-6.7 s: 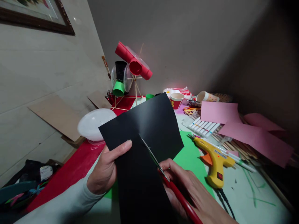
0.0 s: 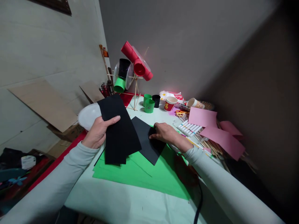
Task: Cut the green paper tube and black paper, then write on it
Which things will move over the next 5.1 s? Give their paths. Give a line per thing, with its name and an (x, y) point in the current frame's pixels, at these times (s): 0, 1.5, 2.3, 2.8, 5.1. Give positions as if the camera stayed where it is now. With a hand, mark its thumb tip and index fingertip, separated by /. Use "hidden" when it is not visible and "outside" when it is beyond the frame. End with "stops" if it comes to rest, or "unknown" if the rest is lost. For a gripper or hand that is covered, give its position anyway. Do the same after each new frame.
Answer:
wide black paper sheet: (148, 141) (166, 131) (162, 140) (156, 139) (154, 139)
narrow black paper strip: (120, 126) (128, 126) (147, 140) (143, 140) (153, 149)
left hand: (122, 117)/(120, 111) (122, 116)/(117, 126) (141, 120)/(138, 123) (137, 121)/(135, 122) (135, 130)/(128, 135)
right hand: (151, 137)/(156, 130) (182, 129)/(179, 127) (177, 135)/(174, 135) (170, 140)/(167, 133) (176, 140)/(181, 148)

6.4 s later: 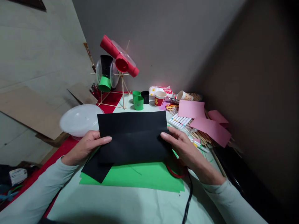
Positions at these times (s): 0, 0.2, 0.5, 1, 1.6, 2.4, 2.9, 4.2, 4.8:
wide black paper sheet: (134, 138) (134, 137) (134, 136) (135, 132) (134, 131) (133, 134) (138, 137) (142, 127) (138, 134)
narrow black paper strip: (134, 148) (134, 148) (135, 146) (136, 145) (134, 141) (130, 147) (137, 149) (143, 170) (143, 170)
left hand: (113, 139)/(109, 145) (113, 139)/(113, 143) (115, 138)/(116, 136) (114, 136)/(103, 110) (110, 132)/(112, 125) (109, 133)/(110, 125) (118, 128)/(117, 123) (119, 123)/(119, 119) (113, 124)/(115, 121)
right hand: (160, 134)/(157, 132) (162, 131)/(166, 115) (162, 131)/(170, 109) (160, 133)/(159, 127) (160, 136)/(156, 130) (160, 136)/(158, 132) (163, 131)/(159, 128) (169, 127)/(167, 125) (173, 134)/(166, 131)

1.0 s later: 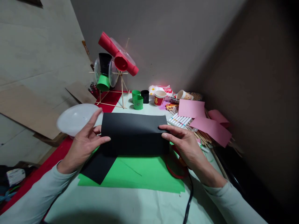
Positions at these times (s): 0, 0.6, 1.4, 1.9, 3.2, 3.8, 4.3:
wide black paper sheet: (135, 133) (133, 131) (133, 135) (138, 137) (142, 127) (138, 135) (137, 135)
narrow black paper strip: (135, 146) (133, 141) (130, 148) (137, 150) (143, 171) stops
left hand: (113, 137)/(102, 110) (109, 133)/(111, 125) (108, 133)/(109, 125) (117, 128)/(116, 123) (119, 124)/(118, 119) (112, 124)/(114, 121) (108, 124)/(115, 126)
right hand: (161, 133)/(159, 127) (160, 136)/(156, 130) (160, 137)/(158, 132) (164, 131)/(159, 128) (170, 127)/(167, 125) (173, 134)/(167, 132) (174, 131)/(167, 135)

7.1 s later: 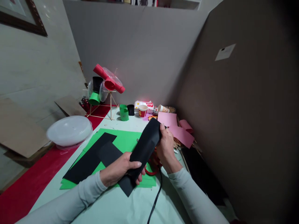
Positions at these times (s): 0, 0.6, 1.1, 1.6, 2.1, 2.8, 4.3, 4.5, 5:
wide black paper sheet: (144, 149) (141, 146) (138, 143) (130, 168) (127, 175) (118, 149) (111, 135) (109, 134) (106, 132)
narrow black paper strip: (114, 160) (114, 160) (114, 160) (114, 160) (114, 160) (114, 160) (114, 160) (106, 168) (106, 168)
left hand: (147, 162)/(143, 167) (144, 161)/(141, 166) (144, 156)/(142, 161) (128, 134)/(127, 132) (128, 145)/(127, 146) (115, 123)/(115, 123) (112, 130)/(112, 131) (110, 129)/(110, 130) (106, 127)/(108, 128)
right hand: (162, 121)/(159, 132) (152, 126)/(152, 136) (149, 126)/(147, 135) (126, 147)/(138, 156) (121, 152)/(135, 159) (127, 147)/(135, 158) (121, 165)/(127, 155) (116, 168)/(125, 153) (125, 158)/(126, 153)

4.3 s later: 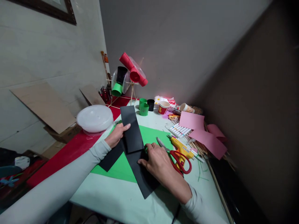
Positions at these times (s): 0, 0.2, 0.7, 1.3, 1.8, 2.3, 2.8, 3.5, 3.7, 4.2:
wide black paper sheet: (132, 129) (130, 128) (128, 126) (135, 136) (125, 125) (138, 145) (136, 145) (144, 153) (147, 158) (146, 160)
narrow black paper strip: (143, 173) (141, 171) (143, 170) (160, 143) (165, 153) (156, 150) (147, 146) (150, 155) (152, 159) (152, 161)
left hand: (134, 124)/(133, 125) (131, 123)/(131, 124) (129, 121)/(129, 122) (138, 129)/(139, 128) (127, 119)/(127, 117) (145, 137)/(148, 134) (141, 131)/(146, 130) (149, 141)/(153, 139) (154, 144)/(156, 143) (154, 148)/(154, 145)
right hand: (140, 161)/(146, 152) (135, 163)/(144, 149) (144, 155)/(146, 150) (160, 136)/(161, 139) (165, 143)/(173, 149) (162, 134)/(164, 138) (152, 140)/(155, 146) unknown

